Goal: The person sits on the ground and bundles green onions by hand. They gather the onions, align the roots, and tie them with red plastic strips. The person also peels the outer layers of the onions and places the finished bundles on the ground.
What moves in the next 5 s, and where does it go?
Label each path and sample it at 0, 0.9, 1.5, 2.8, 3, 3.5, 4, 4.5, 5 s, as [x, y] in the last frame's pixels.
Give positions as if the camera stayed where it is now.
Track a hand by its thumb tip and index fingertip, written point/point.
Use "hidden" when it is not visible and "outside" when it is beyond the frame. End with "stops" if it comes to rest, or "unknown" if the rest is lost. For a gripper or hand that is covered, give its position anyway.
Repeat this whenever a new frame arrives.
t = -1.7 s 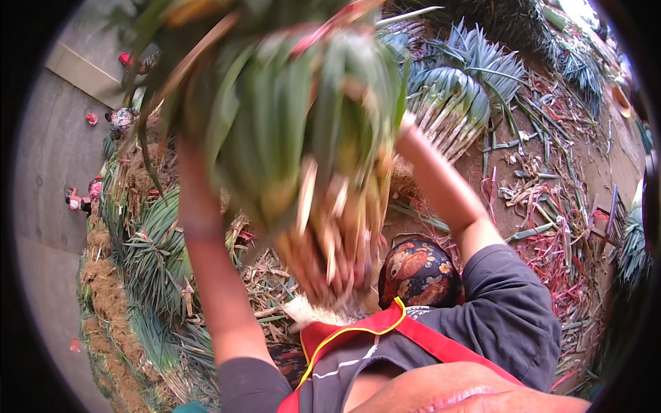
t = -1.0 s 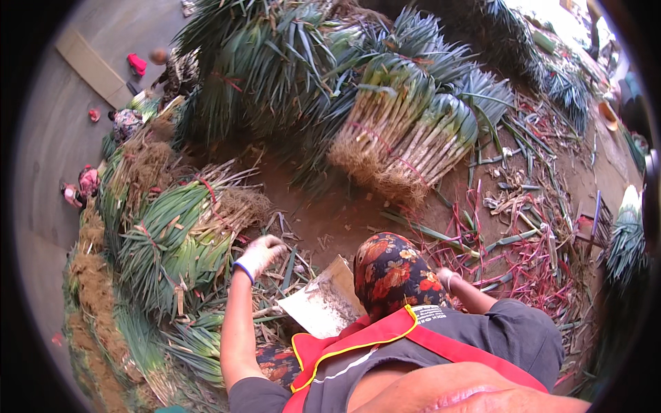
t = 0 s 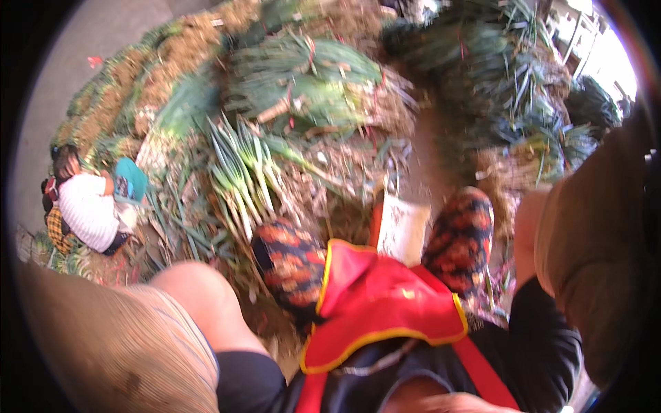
curved white plastic tray: [403, 227] [403, 227] [365, 204] [431, 180] [429, 173] stops
tangle of red plastic strips: [545, 317] [545, 317] [545, 317] [545, 317] [545, 317] [545, 317] [545, 317] [475, 368] [492, 354]
left hand: [367, 386]/[155, 338] [408, 202]/[378, 144] [320, 161]/[319, 152] [320, 172]/[321, 169] [319, 184]/[320, 181] [333, 183]/[331, 183] [360, 180]/[358, 180] [369, 174]/[368, 174] [365, 169]/[363, 171]
right hand: [535, 124]/[567, 79] [424, 149]/[439, 129] [398, 211]/[400, 207] [442, 204]/[449, 199] [446, 237]/[448, 235] [468, 325]/[470, 330] [509, 366]/[507, 365] [434, 384]/[427, 385] [533, 347]/[531, 350]

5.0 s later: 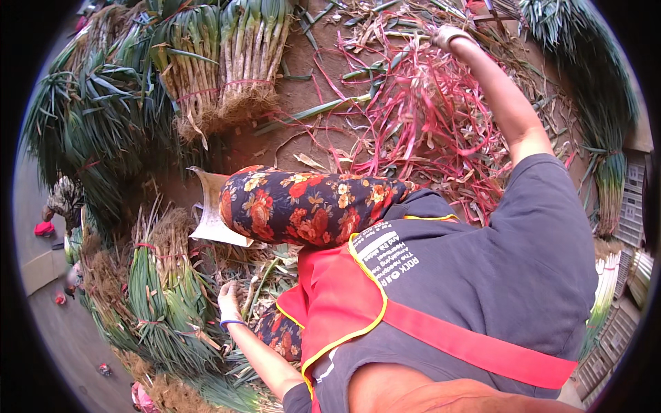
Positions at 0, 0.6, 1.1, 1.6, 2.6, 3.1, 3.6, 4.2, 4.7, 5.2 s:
curved white plastic tray: [212, 209] [212, 209] [212, 209] [212, 209] [212, 209] [212, 209] [212, 209] [229, 199] [236, 206] [238, 214]
thin pinkish-red plastic strip: hidden hidden [410, 82] [239, 116] [198, 198] [186, 217] [202, 201] [202, 201] hidden hidden
tangle of red plastic strips: [429, 114] [405, 110] stops
left hand: [232, 282]/[234, 281] [225, 286]/[226, 283] [221, 280]/[221, 277] [180, 201]/[192, 178] [180, 302]/[179, 293] [174, 298]/[175, 291] [220, 235]/[226, 235] [262, 226]/[257, 222] [270, 222]/[265, 226] [256, 239]/[252, 239]
right hand: [426, 40]/[430, 40] [430, 25]/[438, 27] [409, 59]/[410, 62] [208, 137]/[204, 135] [218, 86]/[224, 90] [177, 119]/[178, 115] [212, 168]/[200, 158] [270, 165]/[268, 161] [377, 141]/[378, 137] [461, 158]/[470, 158]

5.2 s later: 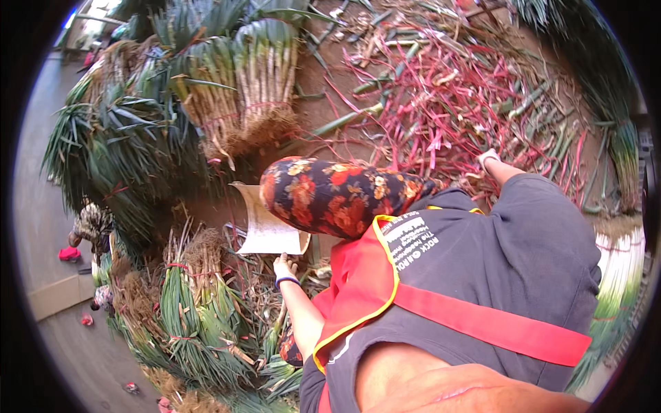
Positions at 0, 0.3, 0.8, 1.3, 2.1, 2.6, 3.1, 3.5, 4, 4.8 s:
tangle of red plastic strips: [439, 103] [439, 103] [439, 103] [451, 108] [453, 110] [453, 110] [453, 110] [453, 115] [439, 112] [439, 112]
left hand: [285, 254]/[282, 255] [287, 258]/[285, 258] [291, 262]/[290, 260] [290, 256]/[289, 253] [280, 262]/[280, 260] [284, 261]/[284, 259] [274, 257]/[275, 254] [248, 253]/[250, 248] [236, 259]/[237, 253] [245, 268]/[246, 262]
right hand: [478, 155]/[486, 154] [459, 143]/[462, 142] [449, 103]/[451, 100] [438, 3]/[434, 7] [464, 64]/[471, 64] [472, 97]/[480, 97] outside outside [437, 39]/[445, 32] [446, 140]/[446, 134]

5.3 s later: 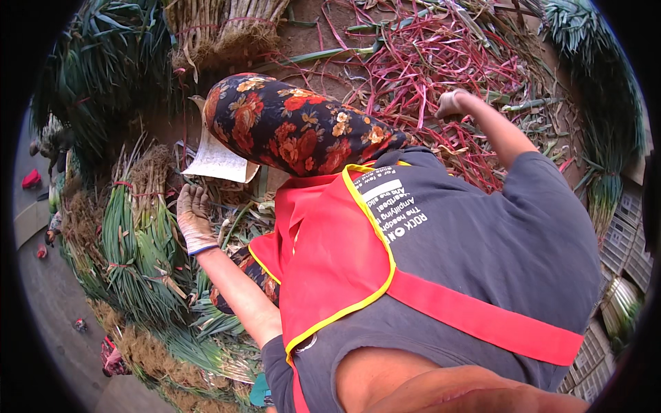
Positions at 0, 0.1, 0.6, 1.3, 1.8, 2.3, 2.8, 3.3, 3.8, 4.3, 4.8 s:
thin pinkish-red plastic strip: hidden hidden hidden hidden [184, 131] [184, 131] [184, 131] [200, 124] [205, 82] [185, 118] [280, 152]
long red plastic strip: [426, 103] [435, 83] [284, 34] [181, 145] [162, 168] [169, 152] [171, 147] stops
left hand: [184, 193]/[186, 185] [180, 193]/[182, 183] [245, 51]/[272, 36] [146, 247]/[152, 242] [168, 252]/[172, 245] [180, 230]/[184, 224] [186, 221]/[193, 214] [185, 197]/[190, 192] [166, 175]/[171, 170] [116, 169]/[116, 150] [205, 202]/[202, 196]
right hand: [434, 112]/[438, 113] [437, 78]/[436, 82] [291, 17]/[286, 29] outside [215, 17]/[225, 13] [197, 49]/[203, 43] [185, 60]/[187, 49] [176, 61]/[176, 55] [138, 62]/[141, 60] [160, 113]/[154, 115] [268, 55]/[270, 51]

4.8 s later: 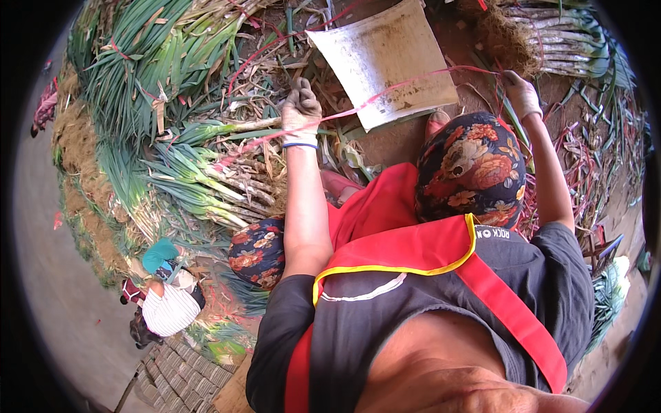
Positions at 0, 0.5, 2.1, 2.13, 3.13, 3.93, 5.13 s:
curved white plastic tray: [382, 62] [382, 62] [382, 62] [382, 62] [382, 62] [405, 68] [390, 92]
thin pinkish-red plastic strip: [377, 96] [394, 118] stops
long red plastic strip: [310, 29] [310, 29] [310, 29] [310, 29] [310, 29] [310, 29] [352, 5]
left hand: [295, 90]/[298, 80] [339, 141]/[341, 141] [354, 129]/[357, 127] [353, 130]/[356, 128] [307, 158]/[308, 137] [255, 297]/[250, 286] [220, 273]/[222, 260]
right hand: [502, 77]/[503, 72] [509, 85]/[509, 73] [553, 227]/[550, 233] [546, 219]/[543, 224] [556, 129]/[562, 121] [414, 89]/[407, 66] outside

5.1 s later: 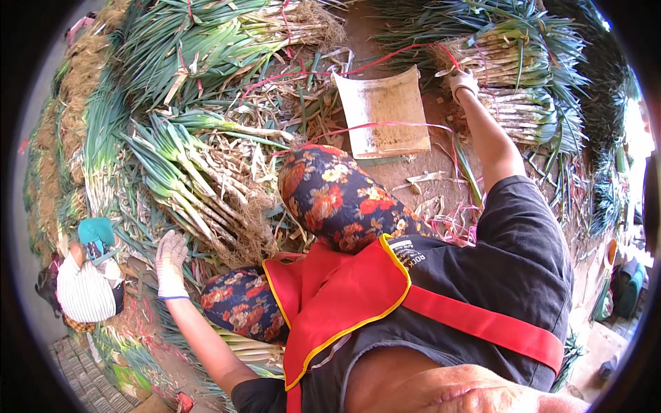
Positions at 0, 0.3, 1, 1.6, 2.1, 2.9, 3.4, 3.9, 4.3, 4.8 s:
long red plastic strip: [362, 68] [368, 68] [387, 78] [407, 66] [407, 66] hidden hidden hidden hidden hidden
single long green onion: hidden hidden hidden hidden hidden [207, 164] [178, 194] [145, 252] [147, 248] [148, 269]
left hand: [166, 241]/[172, 233] [187, 229]/[193, 225] [194, 226]/[199, 223] [168, 206]/[172, 196] [105, 318]/[87, 282] [209, 302]/[197, 289] [212, 309]/[199, 298] [103, 282]/[106, 256] [117, 251]/[121, 228] [116, 286]/[117, 271]
right hand: [449, 74]/[455, 72] [463, 60]/[469, 61] [480, 77]/[490, 75] [426, 117]/[430, 116] [414, 60]/[415, 52] [228, 194]/[232, 184] [205, 217]/[202, 209] [200, 294]/[189, 266] [164, 252]/[164, 234] [207, 240]/[210, 232]

